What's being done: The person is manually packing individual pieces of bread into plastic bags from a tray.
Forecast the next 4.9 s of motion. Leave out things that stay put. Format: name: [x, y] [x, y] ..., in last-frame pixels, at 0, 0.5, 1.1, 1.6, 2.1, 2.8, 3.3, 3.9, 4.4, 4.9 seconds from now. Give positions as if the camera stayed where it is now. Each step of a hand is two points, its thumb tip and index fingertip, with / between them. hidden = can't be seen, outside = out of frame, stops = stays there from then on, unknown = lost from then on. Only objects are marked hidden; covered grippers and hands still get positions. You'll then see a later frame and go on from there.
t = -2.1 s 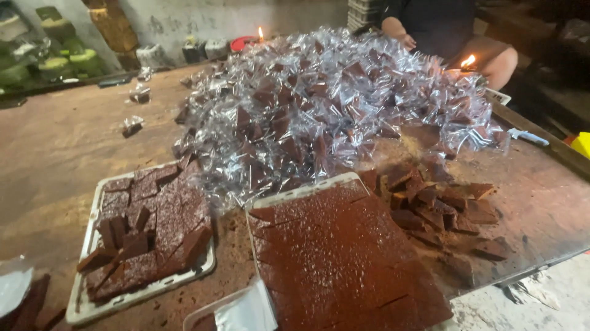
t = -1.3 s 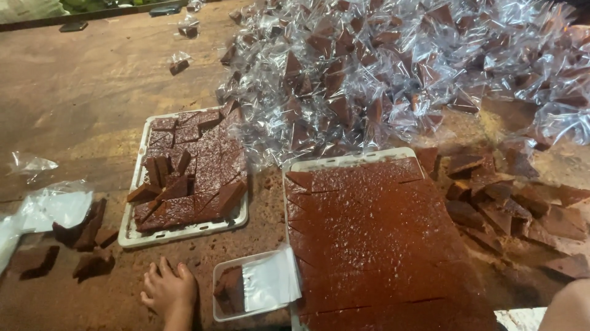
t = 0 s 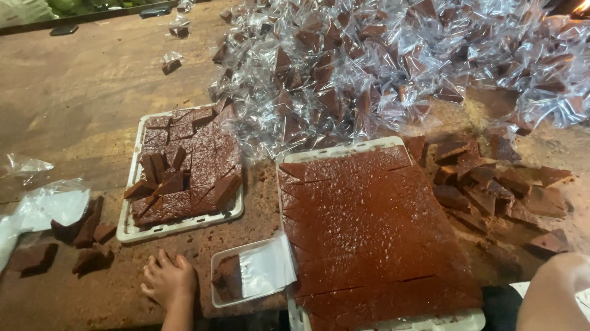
brown bread wedge: hidden hidden hidden hidden outside outside outside outside [325, 330] [372, 236]
left hand: [178, 257]/[160, 252] [179, 257]/[160, 252] [178, 258]/[159, 253] [182, 255]/[164, 249] [181, 254]/[162, 249] outside [269, 282]/[271, 293] [256, 279]/[254, 284] [290, 268]/[289, 273] [273, 270]/[283, 251]

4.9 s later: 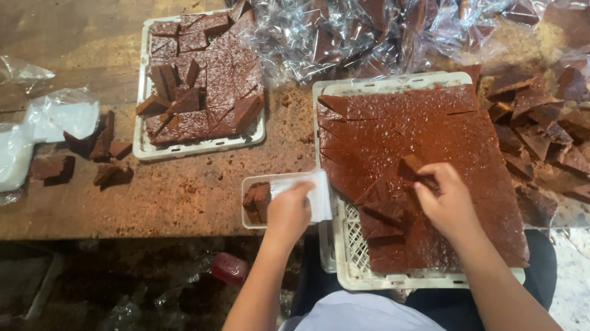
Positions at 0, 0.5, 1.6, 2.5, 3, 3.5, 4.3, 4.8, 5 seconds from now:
brown bread wedge: [418, 172] [389, 190] hidden hidden hidden hidden hidden hidden hidden
brown bread wedge: [376, 195] hidden [386, 210] hidden hidden hidden hidden hidden hidden
brown bread wedge: hidden hidden hidden hidden [402, 235] [402, 235] [419, 185] [415, 214] [405, 208]
clear plastic bag: [302, 195] [355, 189] hidden hidden hidden hidden hidden hidden hidden
clear plastic bag: hidden [301, 198] [387, 207] hidden hidden hidden hidden hidden hidden
clear plastic bag: hidden hidden [302, 198] [388, 213] hidden hidden hidden hidden hidden
clear plastic bag: hidden hidden hidden [307, 210] [307, 210] [307, 210] [301, 200] [380, 205] [397, 208]
left hand: [297, 200]/[308, 183] [361, 229]/[382, 214] [361, 232]/[365, 215] [393, 253]/[421, 233] unknown
right hand: [417, 190]/[416, 181] [371, 207]/[369, 191] [397, 196]/[387, 167] [393, 226]/[396, 214] [529, 196]/[545, 147] [508, 231]/[508, 199] [417, 194]/[420, 182] [401, 224]/[395, 205] [412, 211]/[393, 183]

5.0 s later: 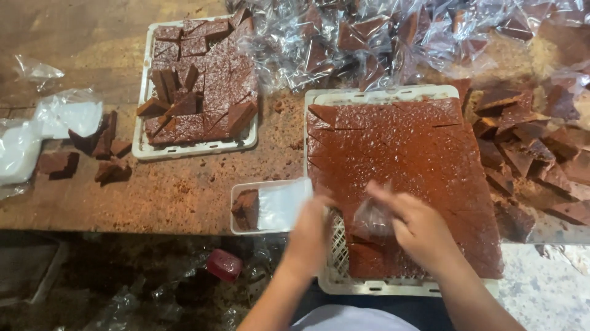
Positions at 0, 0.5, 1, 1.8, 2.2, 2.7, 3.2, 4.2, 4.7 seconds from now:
brown bread wedge: [367, 243] [396, 217] [391, 229] hidden hidden hidden hidden hidden hidden
brown bread wedge: hidden hidden hidden [358, 214] [398, 152] hidden hidden hidden hidden
brown bread wedge: hidden hidden hidden hidden hidden [416, 168] [353, 215] hidden hidden
brown bread wedge: hidden hidden hidden hidden hidden hidden [413, 170] [345, 210] hidden
clear plastic bag: [284, 203] [287, 200] [391, 227] hidden hidden hidden hidden hidden hidden
clear plastic bag: hidden hidden [286, 202] [347, 206] [401, 154] hidden hidden hidden hidden
clear plastic bag: hidden hidden hidden [287, 206] [288, 202] [287, 202] [344, 208] hidden hidden
clear plastic bag: hidden hidden hidden hidden hidden hidden [285, 206] [336, 204] hidden
left hand: [334, 222]/[342, 217] [297, 209]/[299, 205] [342, 214]/[351, 218] [350, 228]/[360, 194] [317, 210]/[318, 201] [311, 213]/[316, 202] [343, 224]/[351, 194] [335, 218]/[343, 191] [301, 217]/[297, 217]
right hand: [386, 220]/[370, 193] [390, 230]/[386, 207] [396, 225]/[380, 205] [380, 238]/[366, 215] [426, 197]/[417, 177] [422, 181]/[426, 159] [373, 229]/[361, 207] [354, 221]/[343, 202] [447, 208]/[454, 177]

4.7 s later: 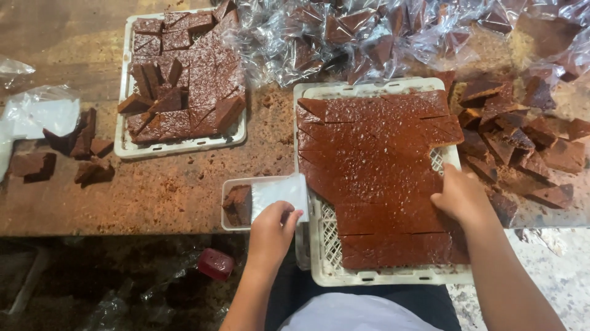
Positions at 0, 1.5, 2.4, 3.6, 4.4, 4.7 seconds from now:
brown bread wedge: [446, 210] [383, 177] [383, 177] [361, 186] [380, 221] hidden
brown bread wedge: hidden [466, 241] [466, 241] [466, 241] [466, 241] [458, 227]
clear plastic bag: [279, 198] [322, 203] [319, 215] [321, 220] [378, 218] hidden
left hand: [294, 213]/[290, 213] [331, 228]/[337, 198] [325, 237]/[326, 210] [328, 232]/[333, 213] [319, 226]/[329, 215] [292, 208]/[291, 209]
right hand: [437, 199]/[443, 169] [406, 215]/[394, 202] [381, 216]/[392, 192] [364, 197]/[375, 179] [401, 232]/[381, 204] [444, 237]/[459, 211]

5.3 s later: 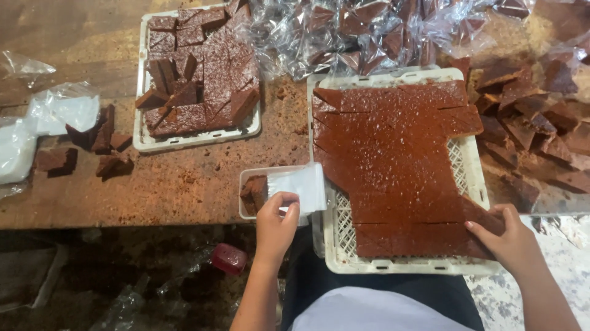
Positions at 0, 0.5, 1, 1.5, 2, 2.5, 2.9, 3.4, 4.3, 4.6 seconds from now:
brown bread wedge: [481, 217] [462, 180] [372, 206] [385, 101] hidden hidden hidden hidden hidden hidden
brown bread wedge: hidden hidden [394, 216] [372, 209] [353, 199] [394, 156] hidden hidden hidden hidden
brown bread wedge: hidden hidden hidden hidden [441, 235] [448, 241] [452, 244] [374, 225] hidden hidden
brown bread wedge: hidden hidden [463, 243] [463, 243] [463, 243] [463, 243] [463, 243] [463, 243] [454, 244] [408, 217]
brown bread wedge: hidden hidden hidden hidden hidden hidden hidden hidden [445, 253] [420, 270]
clear plastic bag: [297, 188] [296, 187] [356, 206] [388, 97] hidden hidden hidden hidden hidden hidden
clear plastic bag: hidden hidden [294, 191] [297, 192] [337, 195] [390, 150] hidden hidden hidden hidden
clear plastic bag: hidden hidden hidden hidden [292, 186] [296, 189] [297, 188] [354, 206] hidden hidden
clear plastic bag: hidden hidden hidden hidden hidden hidden hidden [298, 192] [298, 186] [335, 190]
left hand: [292, 206]/[301, 202] [297, 208]/[305, 205] [342, 227]/[350, 196] [314, 203]/[313, 192] [315, 207]/[328, 184] [320, 199]/[315, 190] [305, 201]/[311, 199] [354, 218]/[362, 188] [304, 198]/[310, 194] [324, 208]/[333, 187]
right hand: [470, 222]/[488, 216] [449, 183]/[461, 175] [377, 225]/[376, 201] [404, 181]/[401, 152] [372, 218]/[353, 199] [417, 207]/[405, 178] [458, 255]/[465, 240] [379, 238]/[375, 223] [446, 247]/[460, 242] [404, 230]/[408, 218]

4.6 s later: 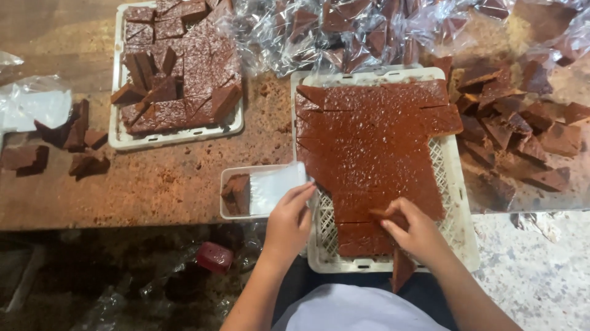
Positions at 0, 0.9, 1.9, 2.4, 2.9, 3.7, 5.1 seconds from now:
brown bread wedge: [402, 269] [402, 269] [393, 195] hidden hidden hidden hidden
brown bread wedge: hidden [413, 170] [417, 170] [418, 170] [338, 202] hidden hidden
clear plastic bag: [276, 188] [276, 190] [387, 188] hidden hidden hidden hidden
clear plastic bag: hidden hidden [274, 189] [276, 188] [326, 195] hidden hidden
left hand: [306, 209]/[315, 188] [292, 201]/[289, 194] [315, 209]/[326, 197] [293, 206]/[297, 198] [324, 215]/[329, 183] [296, 202]/[293, 202] [284, 201]/[290, 195]
right hand: [385, 230]/[390, 218] [410, 214]/[413, 193] [408, 205]/[388, 181] [417, 183]/[431, 178] [366, 228]/[347, 206] [418, 183]/[417, 177] [420, 208]/[436, 200]

